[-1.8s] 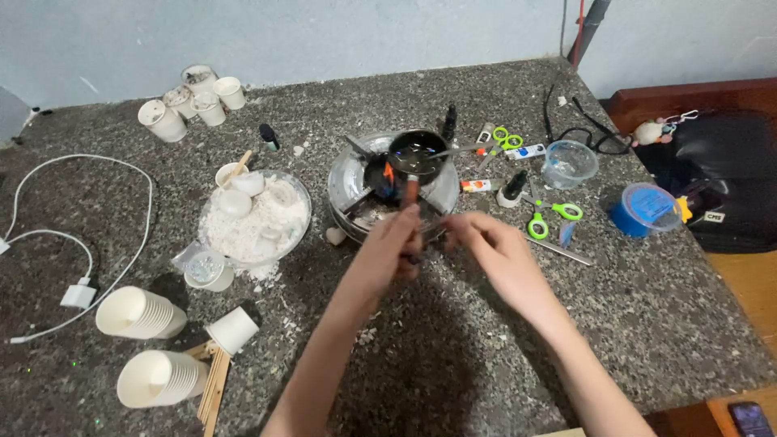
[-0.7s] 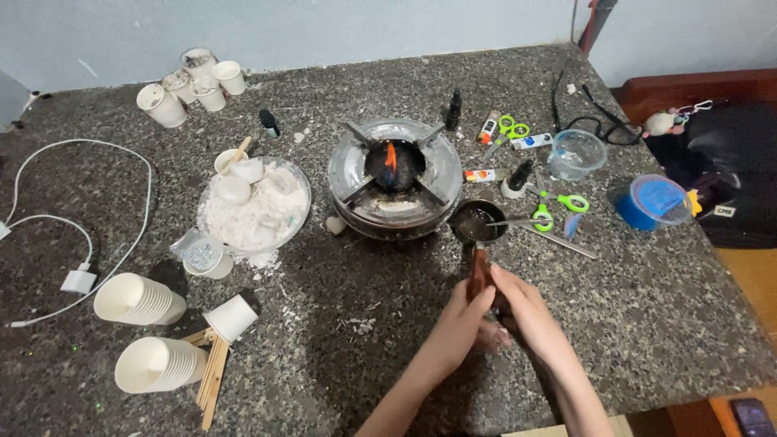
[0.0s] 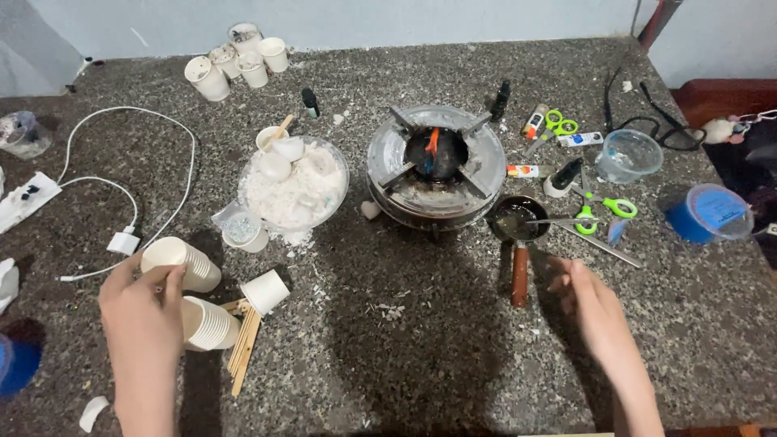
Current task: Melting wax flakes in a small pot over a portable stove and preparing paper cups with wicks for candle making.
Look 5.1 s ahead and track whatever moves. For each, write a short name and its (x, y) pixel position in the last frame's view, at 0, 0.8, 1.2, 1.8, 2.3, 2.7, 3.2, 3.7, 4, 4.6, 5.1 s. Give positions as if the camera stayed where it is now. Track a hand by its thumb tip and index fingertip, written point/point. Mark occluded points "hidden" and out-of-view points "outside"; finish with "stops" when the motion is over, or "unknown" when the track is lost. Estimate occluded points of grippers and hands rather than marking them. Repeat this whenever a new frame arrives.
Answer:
white paper cup (candle mold): (164, 257) (141, 253) (355, 279) (422, 294) stops
wooden popsicle stick: hidden hidden hidden hidden hidden hidden (226, 333) (221, 341) (231, 331) (220, 338) (364, 288)
paper cup of wicks: (265, 293) (265, 293) (265, 293) (265, 293) (265, 293) (264, 292) (265, 278) (271, 279) (274, 279) (271, 277) (279, 280)
left hand: (180, 270)/(173, 265) (166, 261)/(127, 260) (374, 306)/(326, 250) (418, 313)/(377, 260) (265, 331)/(245, 333) (248, 382)/(238, 379) (209, 368)/(207, 367) (201, 372)/(196, 368) (207, 365)/(202, 363) (210, 383)/(199, 368) (332, 333)/(324, 351)
right hand: (572, 265)/(549, 261) (608, 264)/(574, 254) (569, 278)/(556, 264) (563, 278)/(548, 271) (552, 286)/(543, 273) (282, 311)/(240, 300) (274, 296)/(265, 283) (266, 307)/(278, 282) (266, 305)/(270, 275) (274, 297)/(275, 290) (369, 235)/(363, 236)

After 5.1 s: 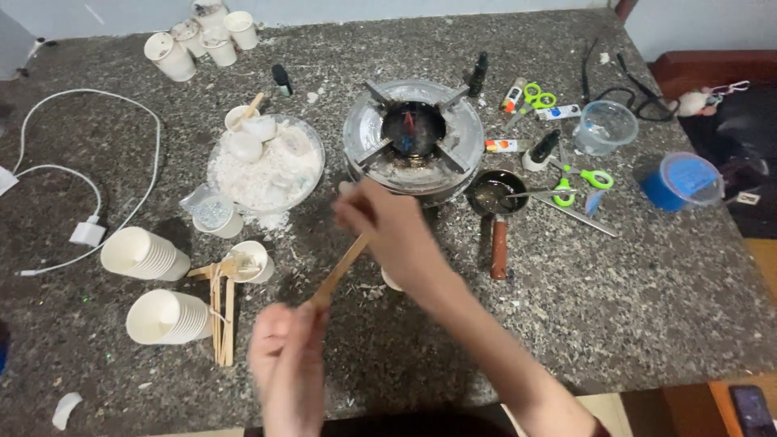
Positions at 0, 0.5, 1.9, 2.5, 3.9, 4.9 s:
wooden popsicle stick: (341, 268) (407, 253) (408, 253) (413, 254) (405, 251) (401, 272)
left hand: (310, 316)/(301, 334) (370, 282)/(360, 287) (379, 299)/(365, 311) (383, 304)/(361, 328) (388, 298)/(381, 308) (390, 303)/(386, 306)
right hand: (344, 214)/(339, 215) (443, 250)/(430, 243) (414, 267)/(412, 259) (416, 267)/(419, 268) (402, 268)/(417, 261) (401, 266)/(405, 261)

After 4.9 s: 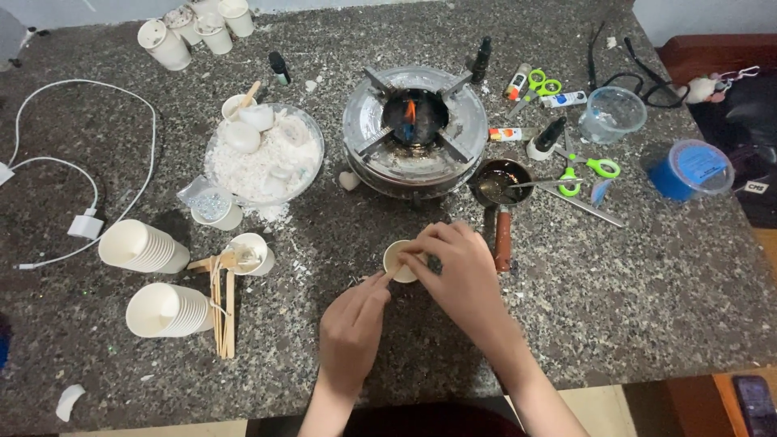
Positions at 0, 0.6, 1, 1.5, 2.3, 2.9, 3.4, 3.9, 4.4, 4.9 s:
small black pot with wooden handle: (503, 187) (503, 187) (503, 187) (502, 188) (507, 202) (488, 213) (478, 220) stops
metal spoon: (535, 183) (535, 183) (535, 183) (541, 190) (543, 190) (527, 190) (517, 188) (511, 188) (505, 184) (492, 186)
white paper cup (candle mold): (401, 261) (401, 261) (401, 261) (401, 261) (432, 242) stops
wooden popsicle stick: (402, 262) (401, 265) (407, 259) (403, 263) (433, 243) (439, 242) stops
left hand: (391, 293)/(388, 297) (390, 295)/(387, 294) (395, 297)/(383, 293) (362, 288)/(357, 251) (435, 264)/(414, 232) (503, 191)/(504, 157) (554, 170)/(567, 165) (543, 177)/(556, 167) (521, 173)/(530, 171) (507, 173)/(512, 171)
right hand: (402, 256)/(406, 251) (405, 256)/(406, 252) (429, 251)/(433, 240) (497, 226)/(481, 232) (522, 255)/(505, 261) (507, 272)/(491, 276) (499, 279)/(485, 276) (496, 280)/(482, 268) (494, 285)/(487, 275) (496, 290)/(492, 269)

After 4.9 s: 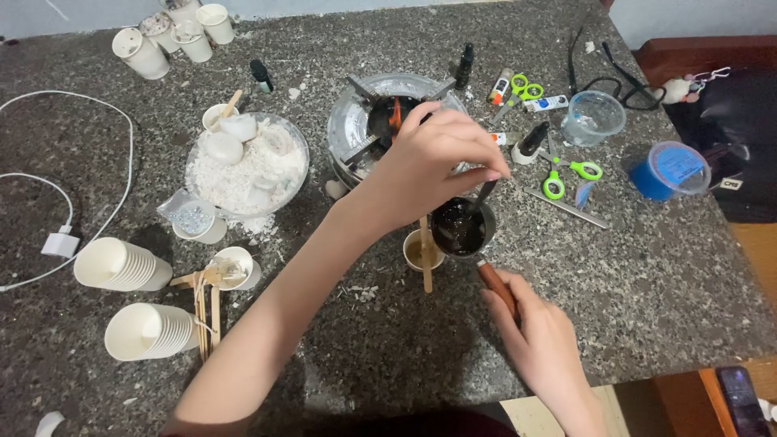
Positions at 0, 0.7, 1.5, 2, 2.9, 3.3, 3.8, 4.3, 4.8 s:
small black pot with wooden handle: (463, 228) (459, 228) (462, 224) (465, 216) (468, 218) (495, 212) (498, 195) stops
metal spoon: (482, 194) (469, 199) hidden hidden (447, 225) (488, 217) (492, 201) (482, 211) (482, 211)
left hand: (496, 181)/(501, 179) (477, 189)/(483, 185) (451, 199)/(457, 191) (440, 195)/(443, 195) (444, 211)/(448, 200) (481, 217)/(474, 221) (487, 230)/(484, 217) (422, 236)/(422, 223) (243, 240)/(247, 229)
right hand: (489, 296)/(484, 275) (487, 300)/(487, 273) (488, 298)/(494, 268) (492, 293)/(496, 265) (494, 284)/(489, 266) (516, 257)/(492, 264) (494, 254)/(517, 232) (506, 281)/(533, 237) (527, 278)/(543, 244)

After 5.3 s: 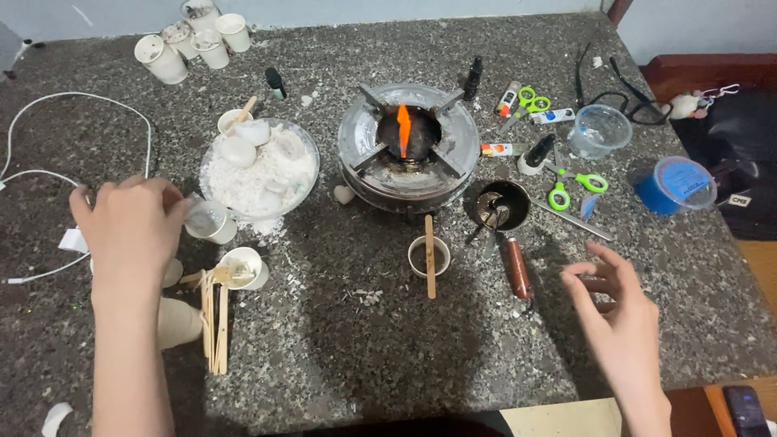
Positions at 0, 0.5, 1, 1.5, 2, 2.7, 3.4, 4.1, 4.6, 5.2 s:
small plastic bag of glitter: (198, 215) (185, 215) (440, 241) (454, 246) (469, 250) (468, 249) (421, 231) (194, 209) (192, 224) (192, 224)
left hand: (195, 201)/(175, 206) (176, 200)/(167, 203) (426, 232)/(432, 228) (434, 250)/(436, 227) (445, 250)/(454, 222) (446, 250)/(461, 211) (399, 237)/(406, 221) (161, 194)/(167, 196) (390, 281)/(382, 227) (437, 275)/(420, 238)
right hand: (568, 277)/(586, 246) (566, 275)/(578, 248) (462, 268)/(457, 224) (460, 255)/(457, 242) (479, 257)/(475, 247) (480, 257)/(476, 249) (477, 252)/(483, 228) (500, 253)/(508, 227) (493, 268)/(499, 244) (484, 288)/(491, 260)

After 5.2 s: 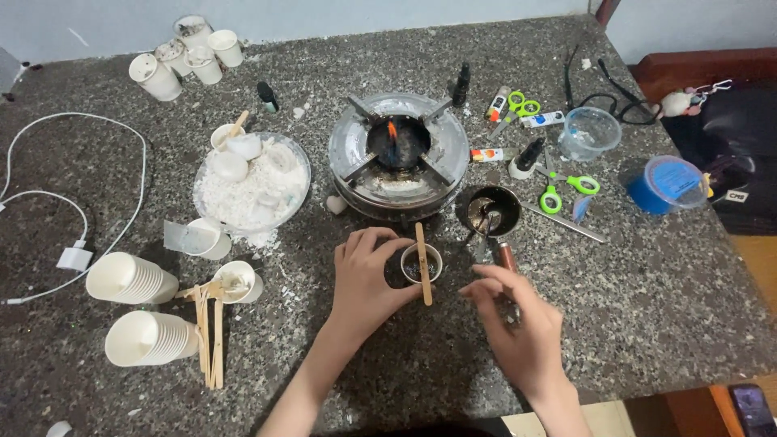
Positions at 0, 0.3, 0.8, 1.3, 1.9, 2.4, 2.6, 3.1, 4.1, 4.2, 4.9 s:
small black pot with wooden handle: (493, 215) (493, 215) (493, 215) (493, 215) (493, 215) (493, 215) (493, 215) (490, 218) (391, 251) (374, 251) (298, 266)
metal spoon: (476, 227) (476, 227) (476, 227) (476, 227) (476, 227) (476, 227) (476, 227) (481, 240) (395, 281) (381, 283) (301, 302)
white paper cup (candle mold): (421, 263) (416, 261) (290, 203) (152, 121) (166, 128) (192, 132) (195, 131) (189, 136) stops
wooden popsicle stick: (424, 263) (417, 260) (290, 197) (145, 112) (161, 121) (195, 129) (197, 127) (191, 130) stops
clear bowl of wax flakes: (253, 182) (253, 182) (253, 182) (253, 182) (253, 182) (253, 182) (253, 182) (250, 183) (272, 183) stops
left hand: (430, 282)/(412, 245) (424, 280)/(408, 241) (307, 230)/(290, 186) (158, 150)/(141, 100) (172, 151)/(163, 119) (197, 158)/(193, 130) (198, 160)/(191, 123) (190, 178)/(196, 179) (320, 340)/(343, 328) (364, 338)/(383, 330) (333, 337)/(334, 314)
right hand: (476, 293)/(480, 266) (473, 298)/(478, 270) (443, 322)/(444, 294) (440, 317)/(440, 289) (434, 313)/(434, 284) (448, 303)/(445, 281) (479, 276)/(502, 249) (497, 269)/(509, 290) (420, 308)/(428, 319) (408, 310)/(406, 314) (324, 323)/(284, 311)

